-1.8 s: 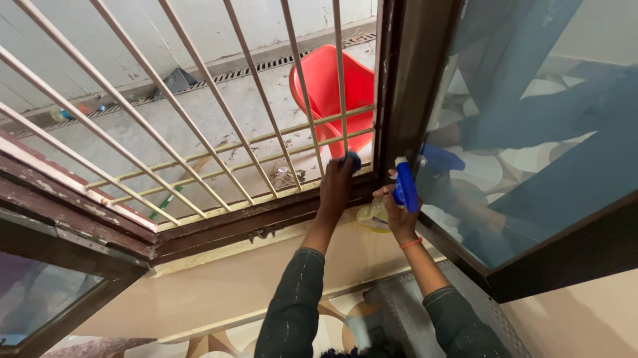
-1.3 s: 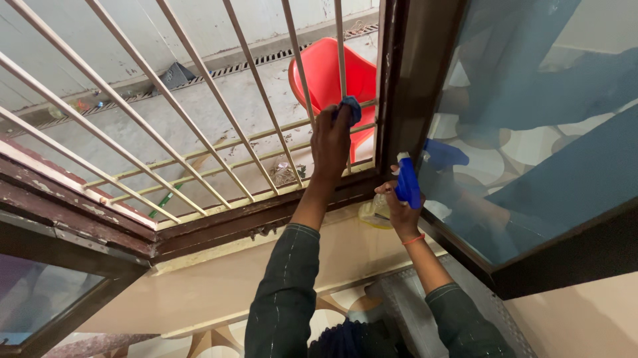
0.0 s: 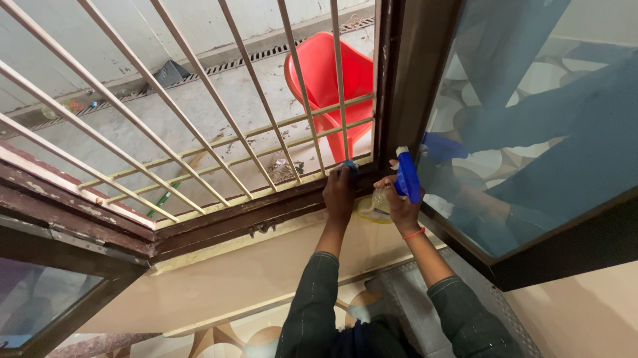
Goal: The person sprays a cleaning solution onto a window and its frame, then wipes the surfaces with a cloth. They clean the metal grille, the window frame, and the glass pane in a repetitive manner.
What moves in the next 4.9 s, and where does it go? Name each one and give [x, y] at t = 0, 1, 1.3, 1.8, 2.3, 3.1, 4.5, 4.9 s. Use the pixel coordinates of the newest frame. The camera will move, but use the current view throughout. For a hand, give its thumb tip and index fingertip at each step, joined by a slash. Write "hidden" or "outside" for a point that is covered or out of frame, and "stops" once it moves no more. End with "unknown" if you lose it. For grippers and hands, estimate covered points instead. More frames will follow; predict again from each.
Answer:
blue cloth: [349, 167] [347, 161] [345, 107] [344, 164] [323, 149] [317, 146] [310, 103] [322, 163]
left hand: [346, 173]/[346, 162] [350, 164]/[340, 152] [348, 113]/[337, 102] [346, 169]/[335, 154] [325, 154]/[315, 144] [321, 148]/[308, 142] [322, 107]/[303, 101] [325, 168]/[316, 159]

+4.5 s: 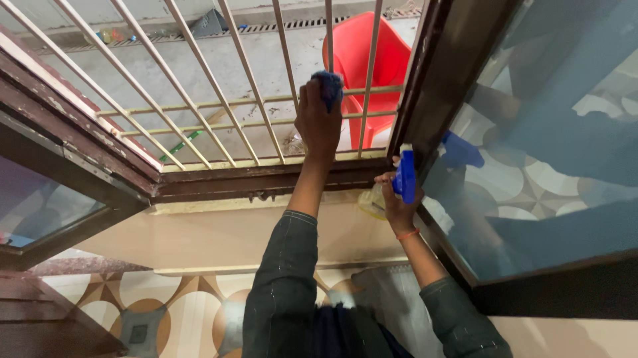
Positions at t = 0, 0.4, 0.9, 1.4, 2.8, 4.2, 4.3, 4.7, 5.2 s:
blue cloth: [328, 87] [329, 150] [321, 83] [322, 164] [296, 133] [283, 89] [287, 95] [304, 162] [286, 89]
spray bottle with blue trigger head: [395, 185] [392, 187] [362, 183] [345, 181] [348, 175] stops
left hand: [339, 93]/[321, 84] [331, 155]/[324, 145] [329, 92]/[312, 76] [326, 168]/[317, 154] [308, 144]/[298, 131] [293, 99]/[276, 84] [297, 101]/[281, 87] [308, 171]/[300, 155] [300, 101]/[275, 84]
right hand: [386, 175]/[392, 164] [381, 179]/[390, 166] [352, 177]/[362, 161] [333, 177]/[342, 160] [337, 168]/[345, 153] stops

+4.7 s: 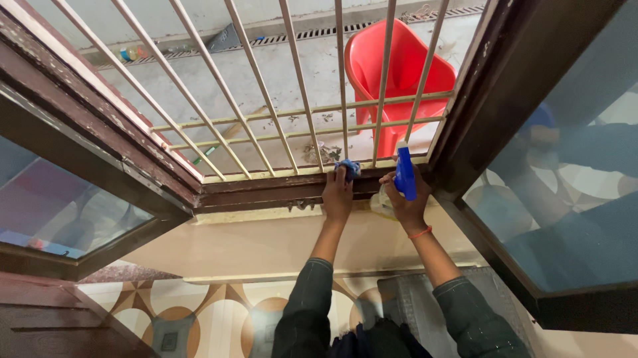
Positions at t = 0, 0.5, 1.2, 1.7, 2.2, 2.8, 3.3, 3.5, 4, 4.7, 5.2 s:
blue cloth: [348, 169] [338, 97] [339, 101] [345, 150] [341, 95] [346, 166] [310, 121] [322, 146] [319, 128] [326, 165] [318, 135]
spray bottle with blue trigger head: [398, 183] [397, 183] [396, 184] [395, 186] [397, 186] [394, 185] [378, 186] [358, 188] [367, 189] stops
left hand: [351, 178]/[344, 162] [351, 108]/[327, 92] [350, 94]/[329, 90] [351, 162]/[338, 147] [349, 104]/[330, 88] [350, 167]/[339, 162] [316, 126]/[300, 113] [326, 159]/[314, 145] [320, 137]/[308, 119] [330, 170]/[318, 156] [322, 145]/[311, 132]
right hand: [387, 178]/[396, 159] [386, 176]/[395, 162] [385, 178]/[393, 165] [383, 182]/[394, 161] [384, 182]/[394, 161] [383, 179]/[393, 162] [369, 179]/[377, 164] [347, 180]/[355, 167] [358, 180]/[364, 169] stops

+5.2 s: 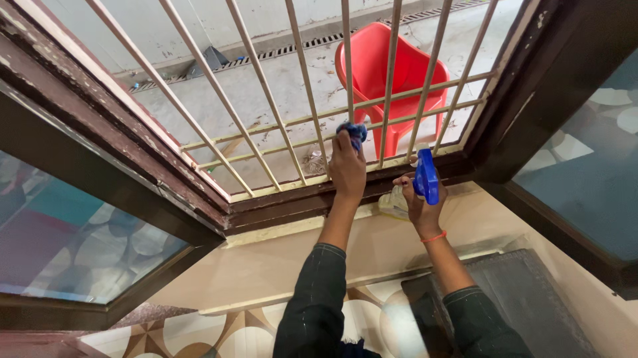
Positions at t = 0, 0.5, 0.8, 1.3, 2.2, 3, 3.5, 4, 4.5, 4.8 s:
blue cloth: [353, 133] [356, 147] [354, 127] [355, 168] [327, 163] [333, 165] [328, 142] [330, 156] [331, 139] [329, 172]
spray bottle with blue trigger head: [415, 185] [416, 186] [417, 181] [412, 183] [387, 184] [389, 180] [393, 182] [394, 185] [390, 185] [389, 184]
left hand: [357, 144]/[346, 130] [356, 155]/[345, 138] [357, 136]/[346, 123] [355, 176]/[346, 163] [331, 171]/[319, 159] [334, 168]/[321, 158] [332, 152]/[322, 141] [334, 157]/[321, 146] [334, 152]/[324, 137] [335, 178]/[319, 166]
right hand: [406, 176]/[413, 161] [409, 177]/[415, 161] [407, 174]/[415, 156] [408, 176]/[412, 162] [375, 178]/[383, 160] [379, 175]/[386, 156] [381, 175]/[386, 157] [382, 174]/[390, 157] [380, 176]/[387, 159] [378, 177]/[385, 160]

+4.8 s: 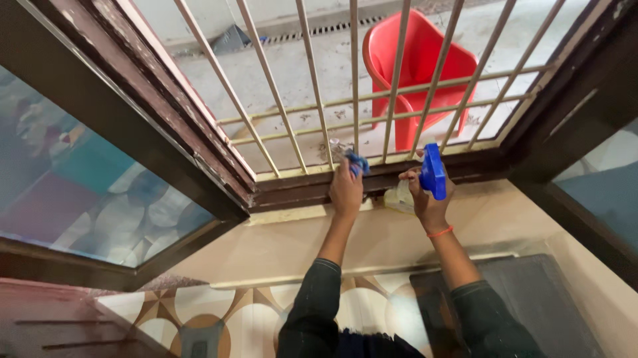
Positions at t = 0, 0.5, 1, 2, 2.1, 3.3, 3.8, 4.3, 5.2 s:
blue cloth: [356, 162] [331, 109] [333, 151] [327, 114] [324, 102] [295, 126] [302, 154] [303, 144] [261, 129]
spray bottle with blue trigger head: [422, 180] [417, 183] [421, 184] [423, 187] [421, 188] [409, 193] [371, 203] [336, 188] [330, 188]
left hand: [361, 169]/[346, 155] [337, 116]/[319, 101] [337, 155]/[322, 143] [331, 121]/[314, 109] [332, 113]/[311, 99] [302, 136]/[284, 122] [305, 154]/[289, 147] [312, 155]/[296, 142] [268, 136]/[249, 126]
right hand: [411, 172]/[420, 155] [405, 176]/[415, 156] [408, 175]/[418, 158] [413, 178]/[422, 162] [411, 178]/[421, 161] [394, 189]/[407, 170] [361, 199]/[366, 175] [325, 181]/[331, 166] [316, 183]/[324, 167]

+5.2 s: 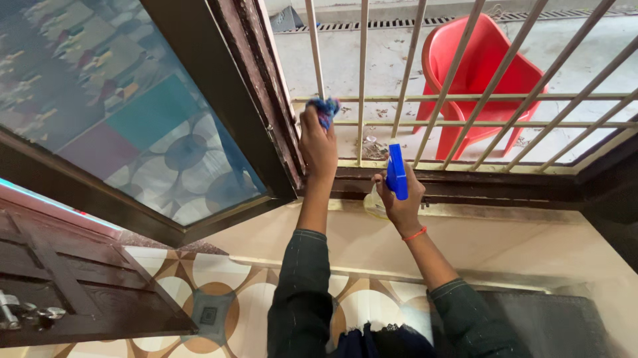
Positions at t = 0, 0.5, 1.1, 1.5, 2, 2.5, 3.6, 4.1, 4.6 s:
blue cloth: [324, 110] [329, 147] [333, 159] [304, 123] [317, 126] [317, 126] [303, 102] [335, 112] [349, 100]
spray bottle with blue trigger head: [391, 181] [393, 185] [390, 186] [390, 189] [391, 184] [389, 190] [392, 189] [390, 191] [391, 194]
left hand: [329, 119]/[313, 106] [333, 148]/[319, 140] [335, 162]/[324, 152] [308, 138]/[296, 121] [320, 143]/[317, 126] [321, 140]/[320, 124] [310, 126]/[297, 102] [341, 128]/[332, 107] [353, 125]/[347, 102]
right hand: [377, 174]/[387, 158] [379, 178]/[388, 160] [378, 179]/[388, 159] [377, 182]/[387, 163] [379, 178]/[387, 158] [377, 183]/[386, 165] [379, 184]/[389, 165] [376, 189]/[385, 170] [377, 190]/[385, 171]

